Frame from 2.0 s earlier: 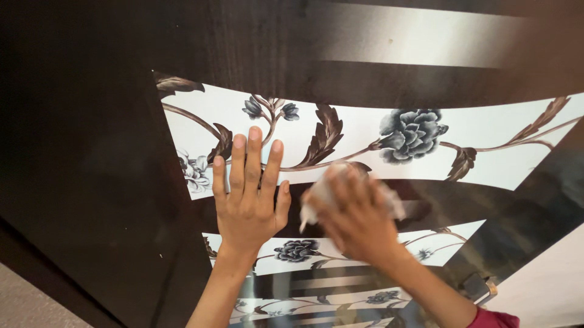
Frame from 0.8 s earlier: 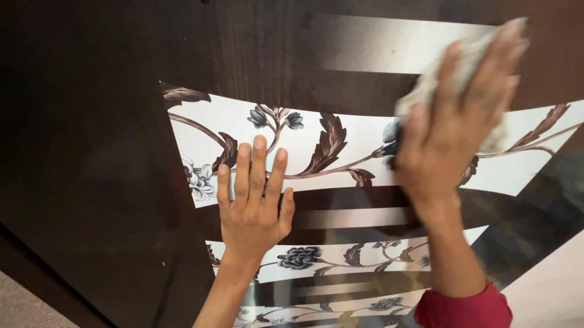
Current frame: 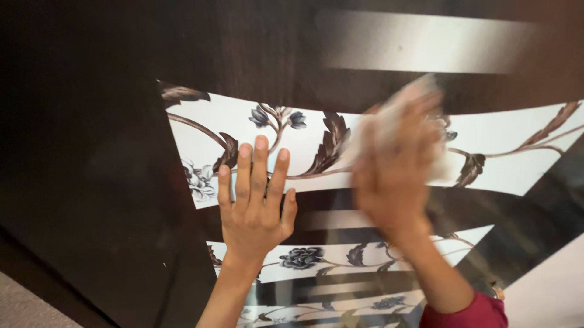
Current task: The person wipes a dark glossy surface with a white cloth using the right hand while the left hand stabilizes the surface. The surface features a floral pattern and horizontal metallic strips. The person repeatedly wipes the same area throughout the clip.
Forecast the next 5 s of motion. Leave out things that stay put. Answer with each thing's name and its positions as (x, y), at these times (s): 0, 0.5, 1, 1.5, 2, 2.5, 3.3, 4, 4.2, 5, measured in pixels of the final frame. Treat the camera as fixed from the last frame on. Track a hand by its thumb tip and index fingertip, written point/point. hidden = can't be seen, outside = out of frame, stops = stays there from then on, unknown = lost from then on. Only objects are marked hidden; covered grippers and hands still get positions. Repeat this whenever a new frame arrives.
white cloth: (400, 135) (491, 109) (403, 198) (354, 199) (448, 92) (550, 73) (511, 108) (521, 101) (361, 204) (383, 198)
right hand: (363, 164)/(372, 128) (441, 123)/(484, 76) (365, 208)/(370, 177) (323, 217)/(318, 185) (399, 117)/(428, 65) (486, 88)/(531, 40) (442, 137)/(507, 103) (456, 134)/(500, 98) (335, 222)/(331, 186) (348, 213)/(349, 171)

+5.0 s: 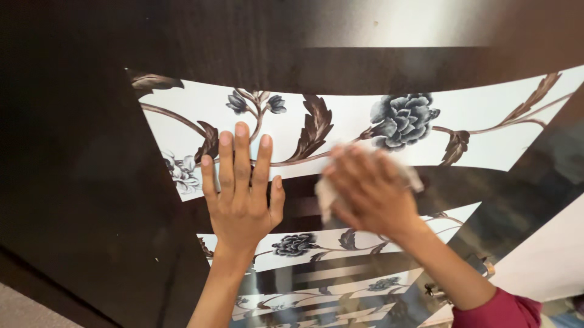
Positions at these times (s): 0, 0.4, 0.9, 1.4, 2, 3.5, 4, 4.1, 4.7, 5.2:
white cloth: (367, 180) (397, 98) (504, 74) (420, 148) (398, 182) (452, 41) (482, 60) (509, 52) (501, 82) (350, 205)
right hand: (334, 198)/(333, 155) (355, 122)/(384, 65) (435, 101)/(496, 49) (379, 165)/(410, 118) (365, 189)/(383, 148) (379, 74)/outside (414, 96)/(461, 29) (441, 81)/(500, 18) (438, 102)/(495, 56) (324, 221)/(316, 187)

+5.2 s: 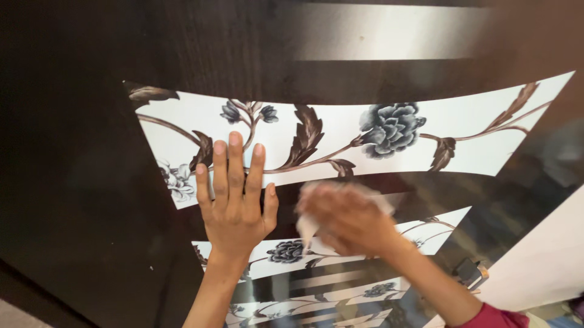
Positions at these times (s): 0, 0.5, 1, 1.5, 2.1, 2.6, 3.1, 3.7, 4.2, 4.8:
white cloth: (342, 210) (349, 213) (407, 159) (432, 153) (358, 140) (352, 146) (239, 12) (244, 32) (306, 124) (314, 178)
left hand: (267, 179)/(257, 143) (267, 178)/(257, 142) (267, 179)/(257, 142) (269, 179)/(259, 142) (394, 186)/(379, 128) (379, 194)/(393, 145) (313, 53)/outside (306, 92)/(299, 15) (305, 161)/(351, 131) (318, 205)/(357, 171)
right hand: (317, 227)/(309, 193) (329, 228)/(332, 192) (379, 170)/(409, 136) (395, 157)/(427, 127) (377, 170)/(414, 119) (418, 122)/(461, 72) (421, 127)/(458, 77) (420, 121)/(457, 70) (415, 127)/(452, 77) (415, 129)/(453, 79)

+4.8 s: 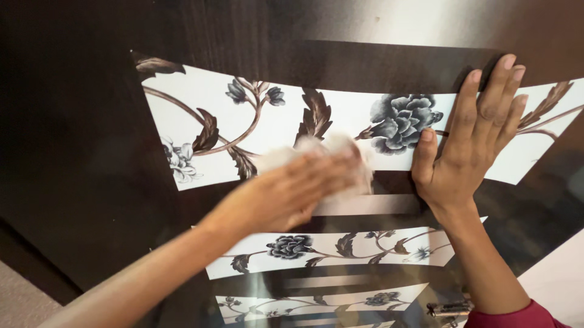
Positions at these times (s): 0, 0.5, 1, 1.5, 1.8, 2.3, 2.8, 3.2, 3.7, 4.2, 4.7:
white cloth: (319, 169) (336, 166) (308, 103) (273, 27) (354, 122) (238, 30) (300, 159) (337, 168) (319, 130) (298, 85) (327, 244)
left hand: (321, 197)/(365, 164) (326, 188)/(359, 147) unknown

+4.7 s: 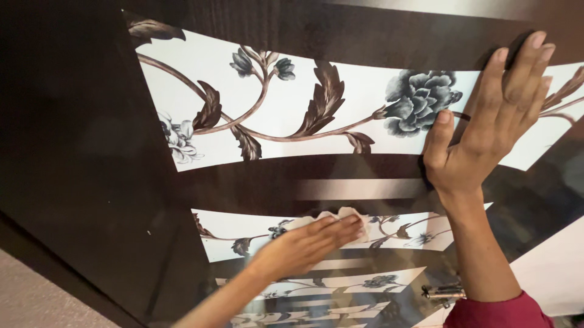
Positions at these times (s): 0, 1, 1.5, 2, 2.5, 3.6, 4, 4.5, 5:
white cloth: (333, 227) outside (352, 169) (346, 207) (260, 27) (306, 66) (353, 198) outside (360, 67)
left hand: (332, 240)/(362, 213) (295, 30)/outside (348, 178)/(380, 145) (352, 231)/(377, 202) (298, 76)/(287, 9) (321, 125)/(326, 66) (339, 217)/(352, 192) (333, 72)/outside (364, 119)/(374, 67)

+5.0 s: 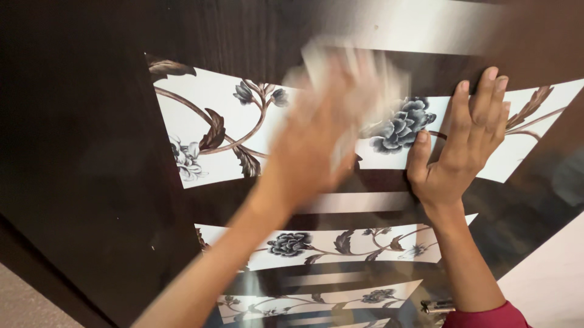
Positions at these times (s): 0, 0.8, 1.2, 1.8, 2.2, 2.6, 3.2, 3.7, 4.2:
white cloth: (345, 93) (254, 50) (348, 243) (361, 225) (271, 48) (357, 209) (314, 216) (330, 185) (317, 51)
left hand: (350, 137)/(357, 93) (305, 113)/(287, 54) (354, 258)/(371, 233) (365, 236)/(377, 204) (320, 104)/(302, 47) (364, 218)/(384, 192) (326, 221)/(341, 194) (331, 195)/(333, 167) (337, 112)/(348, 57)

